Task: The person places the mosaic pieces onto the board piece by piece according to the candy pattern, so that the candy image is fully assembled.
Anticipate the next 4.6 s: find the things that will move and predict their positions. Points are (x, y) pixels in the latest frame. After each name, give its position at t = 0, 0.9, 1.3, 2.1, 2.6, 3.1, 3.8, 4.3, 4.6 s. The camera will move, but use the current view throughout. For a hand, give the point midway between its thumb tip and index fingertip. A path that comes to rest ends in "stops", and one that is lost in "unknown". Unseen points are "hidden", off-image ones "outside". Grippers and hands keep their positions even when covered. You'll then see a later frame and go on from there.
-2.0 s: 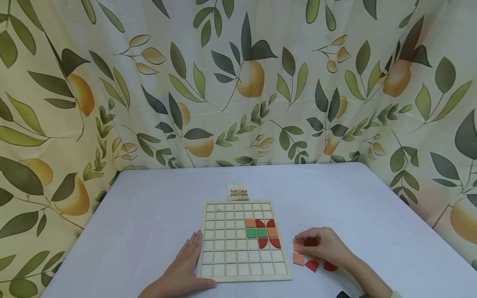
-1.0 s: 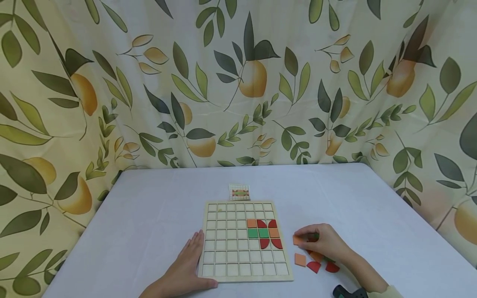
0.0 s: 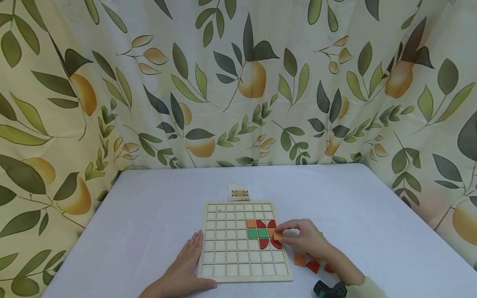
orange square tile: (278, 235) (261, 239) (258, 241) (255, 244) stops
right hand: (283, 234) (268, 238) (264, 240) (261, 243) (261, 243) (259, 244) (264, 241) (284, 239) (292, 243)

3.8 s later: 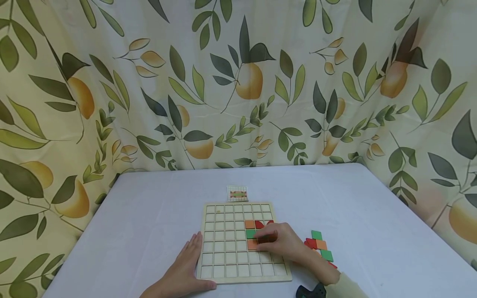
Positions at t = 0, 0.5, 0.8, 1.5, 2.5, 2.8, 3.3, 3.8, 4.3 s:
orange square tile: (298, 261) (298, 261) (298, 261) (298, 261) (298, 260) (297, 259) (285, 245) (271, 234) (260, 229)
right hand: (263, 242) (283, 239) (290, 243) (300, 251) (304, 260) (303, 259) (290, 245) (276, 233) (265, 227)

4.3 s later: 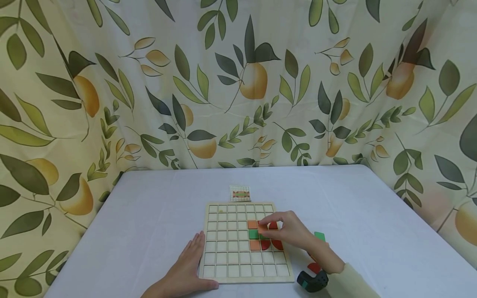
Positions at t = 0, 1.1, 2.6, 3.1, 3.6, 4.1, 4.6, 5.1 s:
orange square tile: (263, 229) (248, 224) (243, 225) stops
right hand: (268, 228) (254, 224) (248, 225) (247, 225) (248, 225) (256, 224) (272, 227) (290, 225)

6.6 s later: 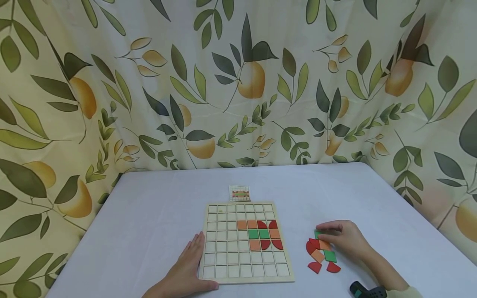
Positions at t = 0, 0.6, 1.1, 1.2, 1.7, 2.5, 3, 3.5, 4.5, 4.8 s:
green square tile: (318, 234) (319, 233) (320, 233) (320, 233) (316, 229) (290, 224) (274, 224) (261, 224) (244, 228) (242, 231)
right hand: (323, 231) (325, 231) (326, 231) (326, 232) (321, 228) (297, 222) (281, 222) (268, 223) (252, 227) (250, 230)

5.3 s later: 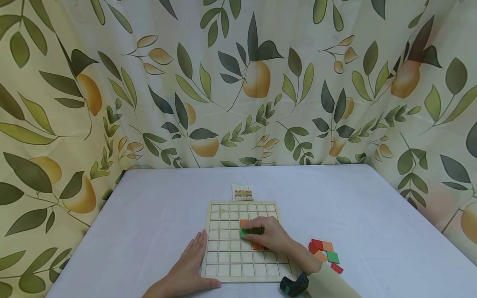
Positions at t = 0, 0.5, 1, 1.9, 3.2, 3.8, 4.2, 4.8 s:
right hand: (251, 232) (252, 233) (251, 233) (253, 232) (293, 232) (316, 233) (325, 236) (330, 242)

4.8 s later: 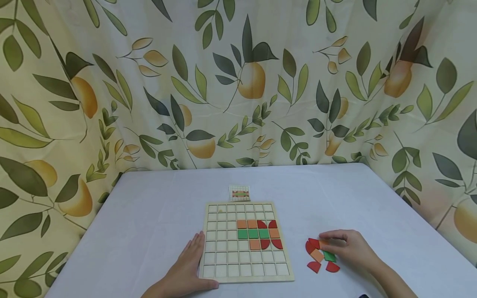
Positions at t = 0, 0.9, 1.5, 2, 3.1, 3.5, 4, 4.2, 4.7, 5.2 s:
orange square tile: (324, 243) (323, 240) (324, 240) (318, 235) (284, 233) (274, 235) (264, 237) (259, 238) (249, 243) (246, 244)
right hand: (326, 241) (326, 238) (330, 239) (324, 234) (291, 232) (281, 234) (271, 235) (266, 236) (256, 242) (252, 243)

